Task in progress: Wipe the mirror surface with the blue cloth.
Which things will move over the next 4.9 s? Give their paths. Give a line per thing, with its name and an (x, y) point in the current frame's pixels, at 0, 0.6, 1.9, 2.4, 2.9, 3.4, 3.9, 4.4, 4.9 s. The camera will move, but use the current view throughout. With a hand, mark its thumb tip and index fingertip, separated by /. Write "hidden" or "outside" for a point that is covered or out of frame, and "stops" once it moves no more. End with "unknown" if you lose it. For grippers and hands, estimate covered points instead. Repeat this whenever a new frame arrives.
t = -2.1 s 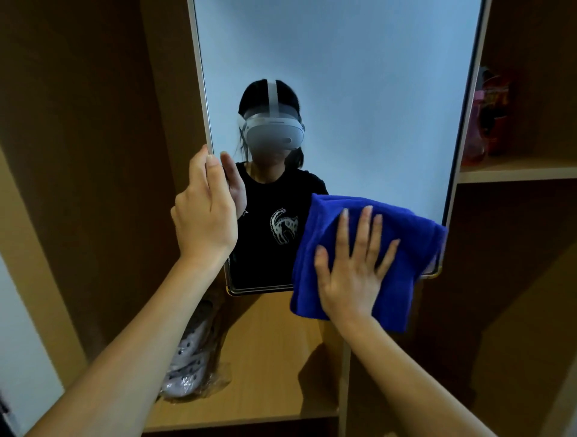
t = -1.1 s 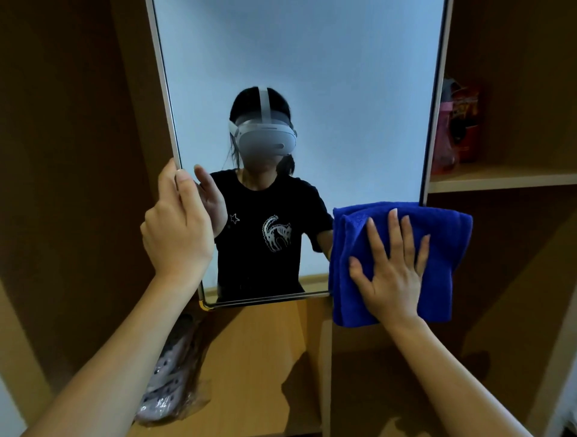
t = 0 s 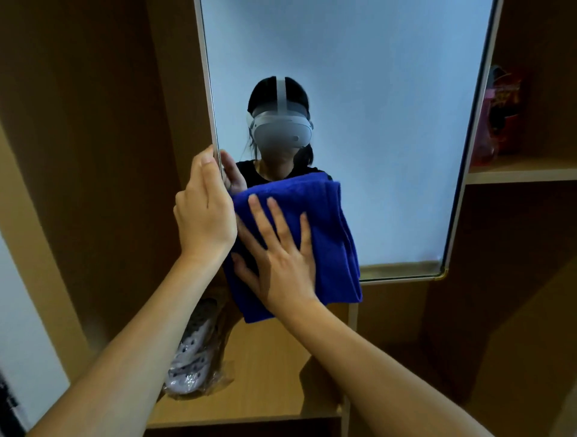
blue cloth: (293, 245) (409, 237) outside outside outside outside outside outside outside
left hand: (202, 161)/(218, 151) (218, 156)/(220, 145) outside outside outside outside outside outside outside
right hand: (239, 252)/(240, 209) (361, 229)/(380, 186) outside outside outside outside outside outside outside

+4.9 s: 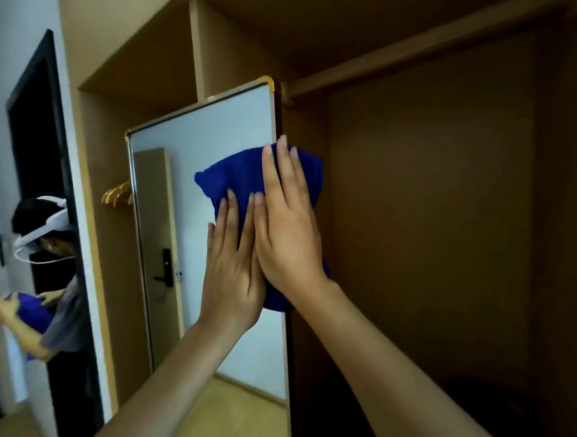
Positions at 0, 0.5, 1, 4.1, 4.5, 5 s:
blue cloth: (266, 216) (266, 266) (270, 372) outside outside outside
left hand: (263, 242)/(249, 198) (258, 286)/(250, 244) (269, 406)/(260, 359) outside outside outside
right hand: (259, 194)/(272, 146) (263, 242)/(277, 203) (271, 362)/(285, 323) outside outside outside

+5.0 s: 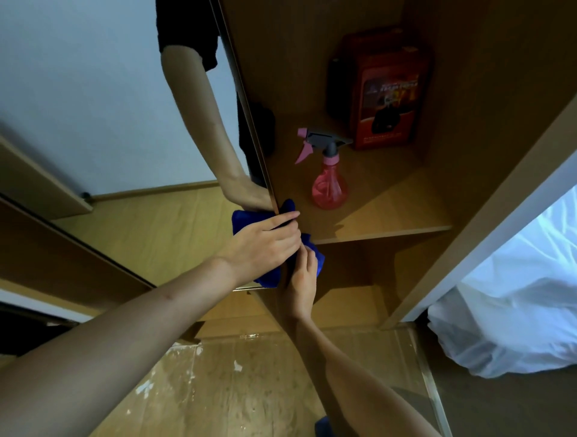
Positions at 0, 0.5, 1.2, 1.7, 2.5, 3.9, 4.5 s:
blue cloth: (273, 247) (279, 256) (283, 271) (280, 287) (270, 297) (230, 289) (198, 288)
left hand: (282, 238)/(290, 234) (288, 258)/(297, 253) (290, 276)/(303, 262) (268, 338)/(271, 315) (250, 296)/(246, 297) (212, 281)/(222, 279) (183, 279)/(189, 278)
right hand: (285, 259)/(295, 238) (280, 275)/(295, 255) (302, 267)/(295, 267) (293, 295)/(303, 276) (269, 295)/(268, 291) (241, 288)/(242, 286) (209, 291)/(216, 286)

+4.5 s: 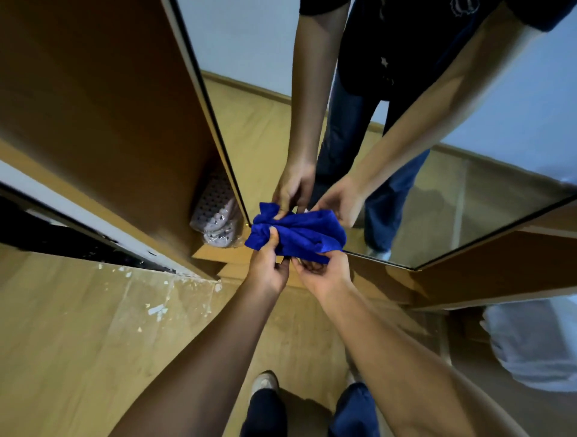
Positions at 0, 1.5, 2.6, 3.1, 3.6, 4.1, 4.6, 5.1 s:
blue cloth: (293, 242) (295, 233) (290, 258) (274, 263) (232, 226) (209, 154) (225, 115) outside
left hand: (278, 227)/(282, 226) (275, 215)/(280, 219) (273, 238)/(275, 247) (260, 245)/(260, 248) (234, 224)/(220, 198) (212, 128)/(164, 76) (264, 50)/outside outside
right hand: (311, 250)/(310, 243) (383, 265)/(396, 279) (437, 192)/(541, 206) (435, 188)/(539, 197) (434, 186)/(535, 199) (439, 185)/(545, 192) (440, 186)/(543, 195) (443, 191)/(540, 198)

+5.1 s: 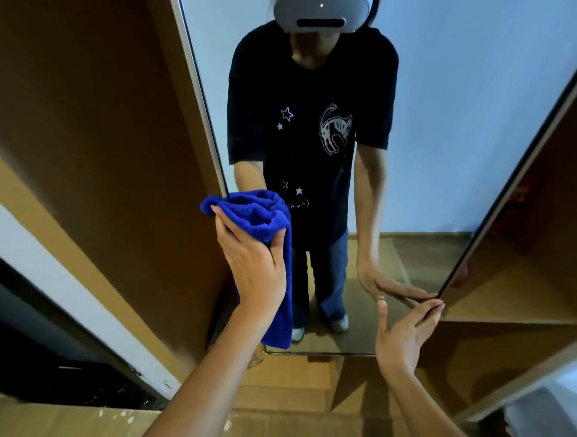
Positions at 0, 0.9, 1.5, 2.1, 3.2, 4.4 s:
blue cloth: (261, 252) (257, 187) (249, 144) (229, 58) outside hidden
left hand: (284, 219)/(224, 199) (272, 92)/(174, 69) outside outside outside unknown
right hand: (380, 300)/(435, 298) (425, 246)/(500, 238) (473, 154)/(532, 148) outside outside outside

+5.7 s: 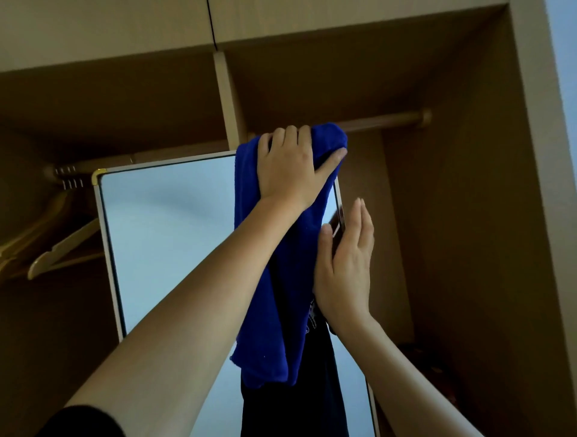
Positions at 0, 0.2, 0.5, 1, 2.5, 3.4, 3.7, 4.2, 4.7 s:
blue cloth: (281, 243) (278, 247) (274, 255) (299, 249) (324, 386) outside outside outside outside
left hand: (338, 144)/(303, 139) (304, 137)/(306, 120) (290, 150)/(294, 135) (247, 147)/(243, 138) (295, 341)/(292, 308) outside outside outside outside
right hand: (325, 223)/(356, 194) (294, 228)/(309, 182) (280, 205)/(300, 162) (262, 156)/(277, 133) (308, 340)/(319, 305) outside outside outside outside

